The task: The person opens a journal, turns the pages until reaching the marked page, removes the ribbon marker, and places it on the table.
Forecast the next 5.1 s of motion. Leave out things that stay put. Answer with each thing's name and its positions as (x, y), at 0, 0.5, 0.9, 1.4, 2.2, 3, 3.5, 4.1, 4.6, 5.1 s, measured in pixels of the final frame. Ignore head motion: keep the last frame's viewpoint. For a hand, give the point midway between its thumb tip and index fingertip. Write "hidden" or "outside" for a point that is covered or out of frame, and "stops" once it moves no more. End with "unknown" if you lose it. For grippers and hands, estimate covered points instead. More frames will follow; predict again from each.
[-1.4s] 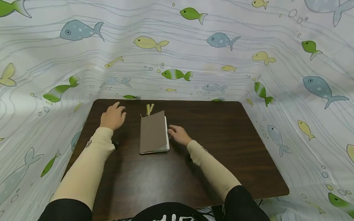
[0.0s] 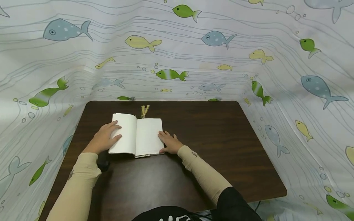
right hand: (155, 144) (153, 140) (139, 134) (122, 147) unknown

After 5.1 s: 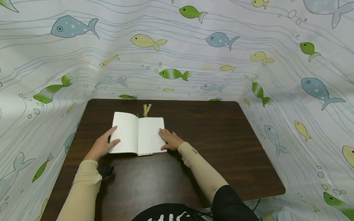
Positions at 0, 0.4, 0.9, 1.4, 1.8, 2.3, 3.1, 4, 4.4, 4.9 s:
right hand: (156, 141) (157, 140) (157, 137) (147, 132) (130, 146) (146, 144) (156, 142) (155, 134) (150, 126) (131, 140)

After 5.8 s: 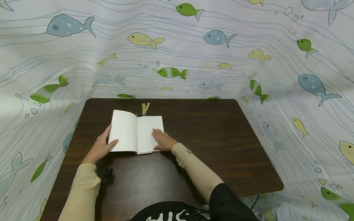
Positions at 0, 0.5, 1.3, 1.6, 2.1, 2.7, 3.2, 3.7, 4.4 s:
right hand: (148, 141) (154, 141) (156, 135) (152, 132) (138, 132) (129, 148) (147, 144) (155, 142) (155, 137)

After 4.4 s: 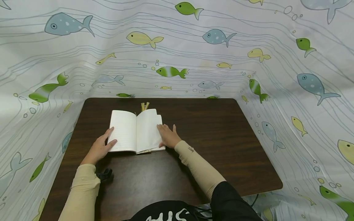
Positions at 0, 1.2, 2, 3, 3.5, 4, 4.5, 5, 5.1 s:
yellow bookmark with tassel: hidden (143, 130) (143, 134) (191, 121) (210, 124) (229, 127) stops
right hand: (154, 137) (127, 146) (145, 129) (189, 120) unknown

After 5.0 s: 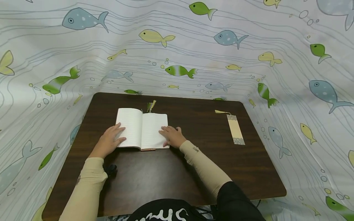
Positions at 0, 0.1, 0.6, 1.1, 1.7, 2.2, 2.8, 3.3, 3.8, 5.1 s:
left hand: (121, 134) (121, 134) (119, 132) (116, 125) (119, 132) (120, 134) (120, 134) (116, 129) (117, 129) (118, 133)
right hand: (157, 139) (157, 138) (151, 127) (134, 143) (154, 138) (158, 137) (155, 127) (136, 137) (133, 143) (157, 128)

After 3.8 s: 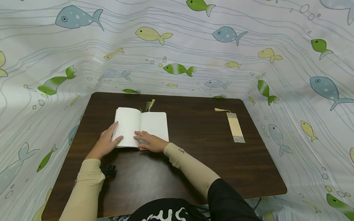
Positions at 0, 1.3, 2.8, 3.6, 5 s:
right hand: (132, 143) (156, 128) (144, 140) (156, 136) (134, 135)

